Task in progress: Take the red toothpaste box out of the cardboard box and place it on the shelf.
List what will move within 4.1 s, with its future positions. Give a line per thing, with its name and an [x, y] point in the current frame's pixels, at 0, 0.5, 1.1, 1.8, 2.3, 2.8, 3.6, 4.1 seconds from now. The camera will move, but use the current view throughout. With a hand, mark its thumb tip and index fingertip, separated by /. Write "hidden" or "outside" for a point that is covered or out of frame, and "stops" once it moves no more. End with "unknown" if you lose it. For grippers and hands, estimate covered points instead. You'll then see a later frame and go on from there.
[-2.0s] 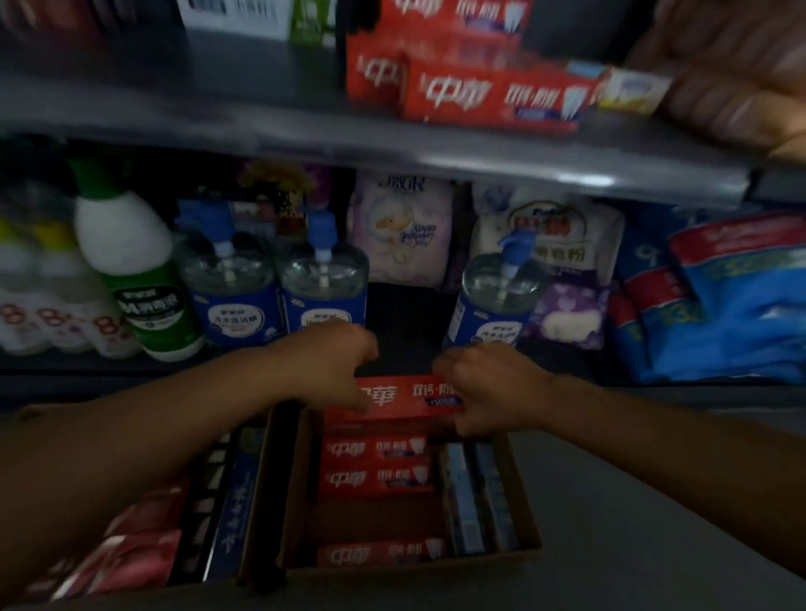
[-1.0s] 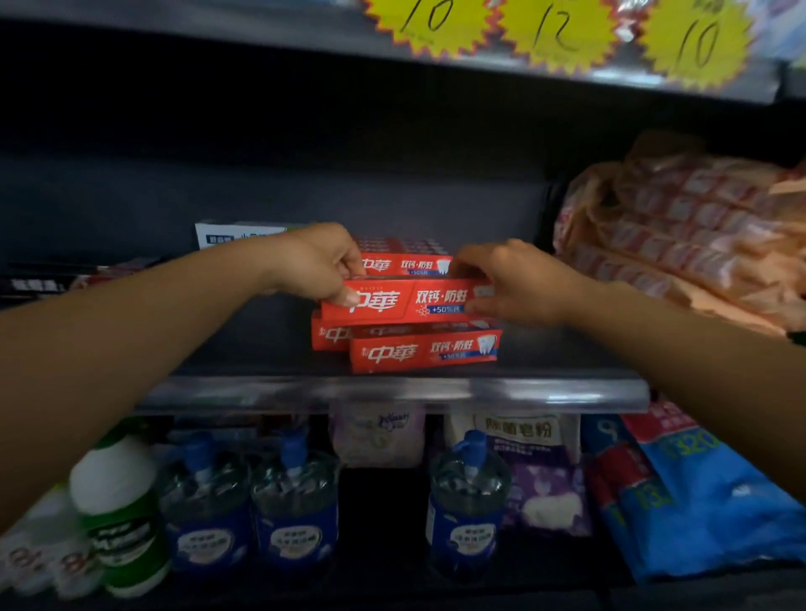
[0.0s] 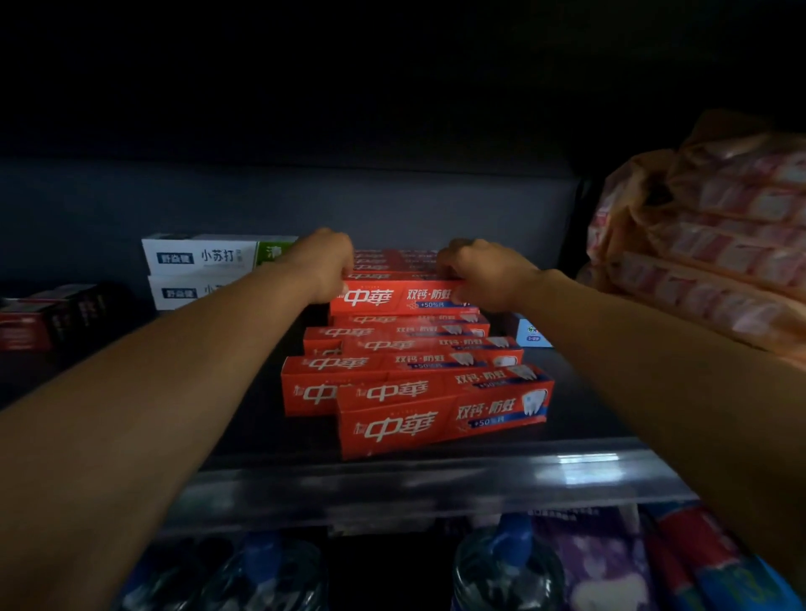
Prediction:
left hand: [347, 291]/[348, 284] [353, 286]/[351, 279] [404, 312]/[414, 288] outside outside outside outside outside/[367, 503]
right hand: [450, 297]/[438, 271] [445, 294]/[436, 270] [471, 309]/[458, 273] outside outside outside outside outside/[572, 563]

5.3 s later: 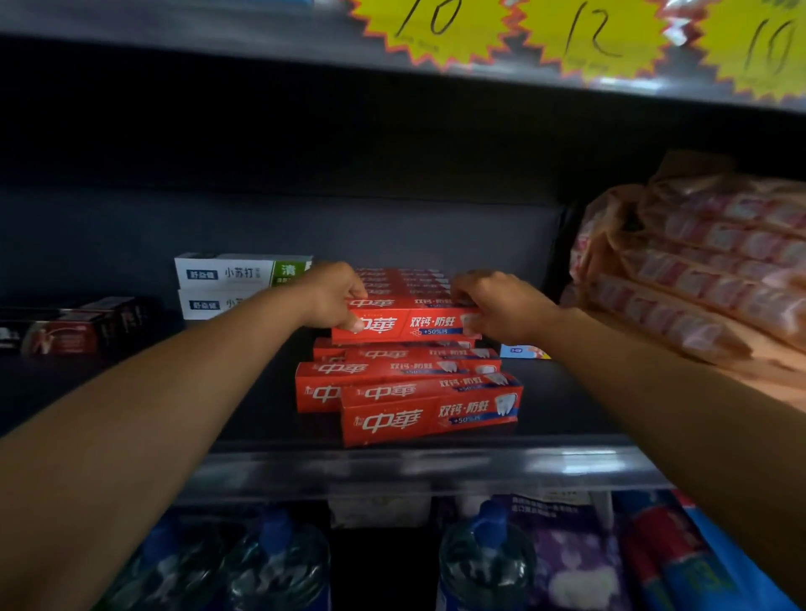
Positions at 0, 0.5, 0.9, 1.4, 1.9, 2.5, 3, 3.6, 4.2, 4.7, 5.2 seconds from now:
red toothpaste box: outside outside outside outside outside outside outside outside [397, 539] [422, 340] [414, 327]
left hand: [365, 330]/[370, 305] [352, 316]/[356, 296] [351, 315]/[355, 296] [374, 314]/[374, 296] [320, 468]/[314, 432] outside outside outside [317, 598]/[340, 511] [356, 360]/[363, 320] [356, 334]/[363, 301]
right hand: [457, 323]/[450, 297] [449, 318]/[441, 292] [450, 313]/[445, 294] [429, 308]/[418, 276] [371, 439]/[348, 387] outside outside outside [502, 554]/[480, 495] [495, 346]/[488, 306] [466, 331]/[463, 309]

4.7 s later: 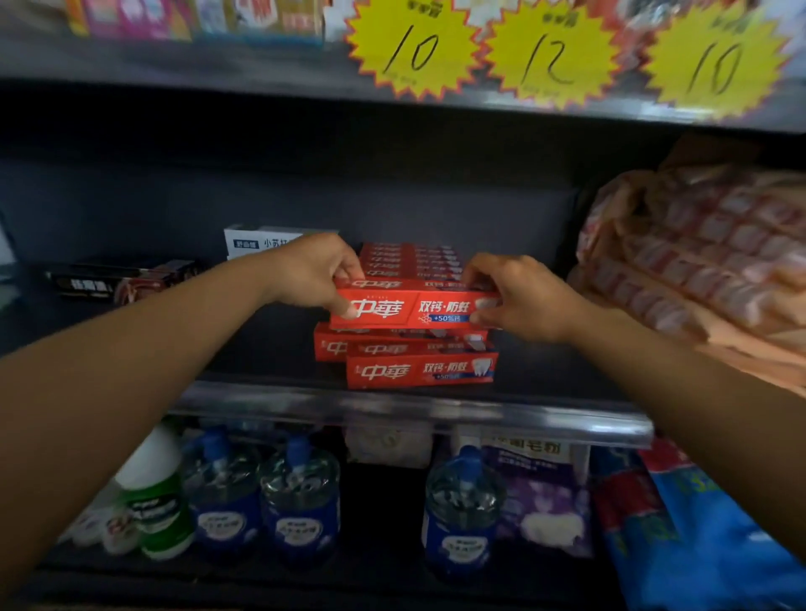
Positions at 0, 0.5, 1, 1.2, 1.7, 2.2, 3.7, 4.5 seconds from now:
left hand: [355, 321]/[365, 290] [364, 301]/[372, 274] [360, 291]/[366, 280] [360, 291]/[367, 279] [373, 309]/[387, 284] [325, 578]/[329, 548] outside [294, 595]/[305, 542]
right hand: [470, 317]/[468, 284] [458, 303]/[457, 284] [452, 299]/[448, 282] [450, 296]/[446, 282] [427, 314]/[417, 283] [401, 563]/[389, 515] outside outside/[408, 591]

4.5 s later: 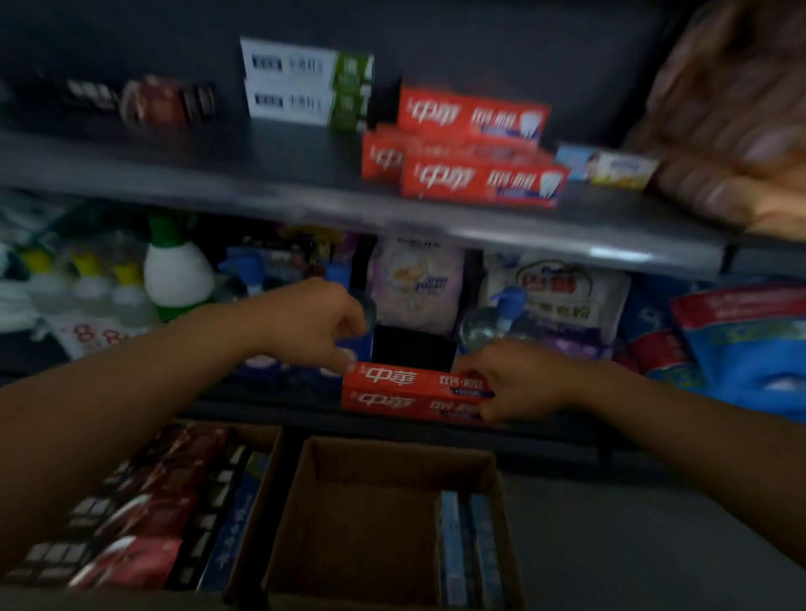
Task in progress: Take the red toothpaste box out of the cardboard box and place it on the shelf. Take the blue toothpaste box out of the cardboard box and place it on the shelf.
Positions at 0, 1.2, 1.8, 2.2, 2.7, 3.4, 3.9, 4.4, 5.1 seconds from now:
red toothpaste box: [416, 393] [486, 70] [467, 103] [468, 104] [479, 89] stops
light blue toothpaste box: [451, 548] [451, 548] [451, 548] [451, 548] [451, 548] [451, 548] [451, 548] [458, 547] [462, 475]
left hand: [355, 370]/[360, 335] [411, 69]/[419, 52] [401, 88]/[405, 71] [403, 85]/[406, 63] [472, 81]/[482, 44] [467, 467]/[480, 452] [442, 491]/[461, 484] [449, 503]/[474, 495] [429, 456]/[446, 445]
right hand: [475, 414]/[458, 388] [530, 94]/[524, 68] [508, 109]/[500, 98] [507, 108]/[501, 90] [545, 100]/[536, 79] [529, 429]/[508, 401] [501, 488]/[484, 474] [508, 484]/[489, 467] [518, 435]/[496, 409]

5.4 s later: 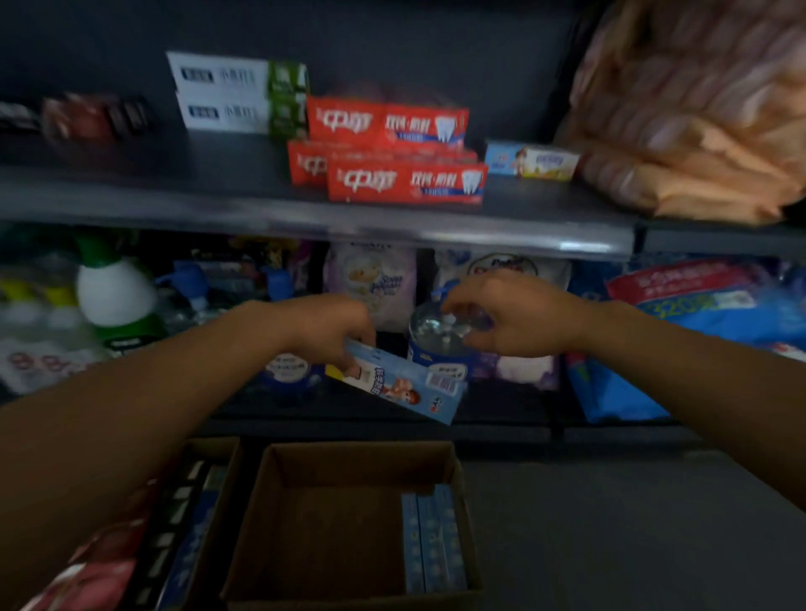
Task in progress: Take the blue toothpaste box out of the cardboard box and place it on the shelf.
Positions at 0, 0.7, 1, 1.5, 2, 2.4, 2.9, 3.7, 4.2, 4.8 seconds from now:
light blue toothpaste box: [398, 382] [453, 195] [494, 146] [546, 103] [560, 113] [567, 131] [558, 168] [536, 168] [531, 162] [534, 160]
left hand: [357, 374]/[367, 361] [402, 199]/[411, 184] [437, 134]/[458, 123] [491, 128]/[509, 73] [498, 141]/[510, 107] [509, 142]/[526, 106] [514, 163]/[522, 144] [502, 154]/[508, 147] [498, 141]/[504, 139] [500, 176]/[506, 172]
right hand: [464, 336]/[446, 314] [489, 196]/[480, 191] [523, 170]/[516, 178] [583, 137]/[585, 92] [597, 150]/[608, 92] [609, 143]/[602, 128] [596, 166]/[590, 142] [572, 164]/[566, 148] [564, 157]/[560, 141] [568, 193]/[562, 171]

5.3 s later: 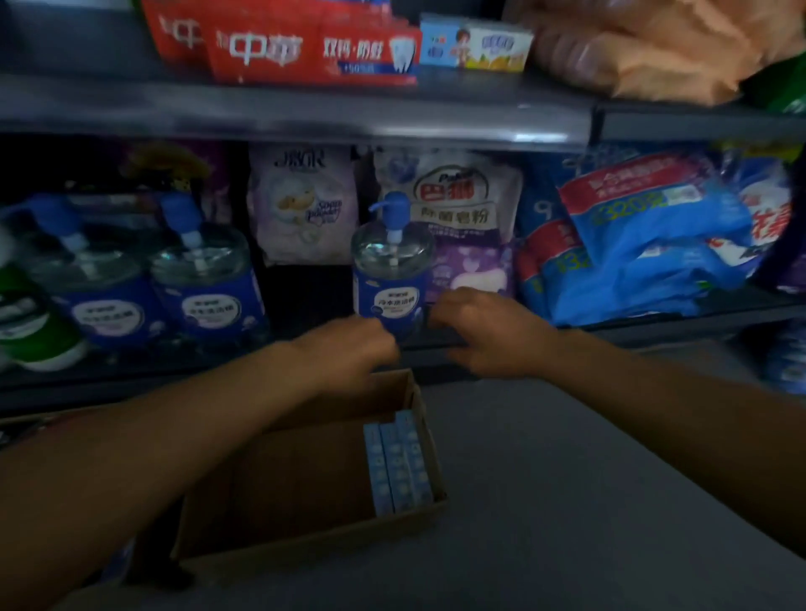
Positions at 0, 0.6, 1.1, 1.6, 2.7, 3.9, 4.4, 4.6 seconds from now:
light blue toothpaste box: [378, 469] [379, 480] [374, 484] [367, 468] outside [503, 54] [510, 36] [510, 36]
left hand: [385, 378]/[379, 376] [367, 451]/[391, 442] [349, 466]/[378, 457] [350, 447]/[365, 436] [477, 29]/[470, 5] [467, 53]/[476, 30] [476, 26]/[492, 8] [487, 37]/[508, 14]
right hand: [449, 349]/[434, 325] [413, 394]/[405, 380] [406, 403]/[396, 385] [411, 397]/[402, 384] [568, 14]/outside [530, 59]/[517, 30] [538, 32]/[527, 9] [545, 28]/[538, 7]

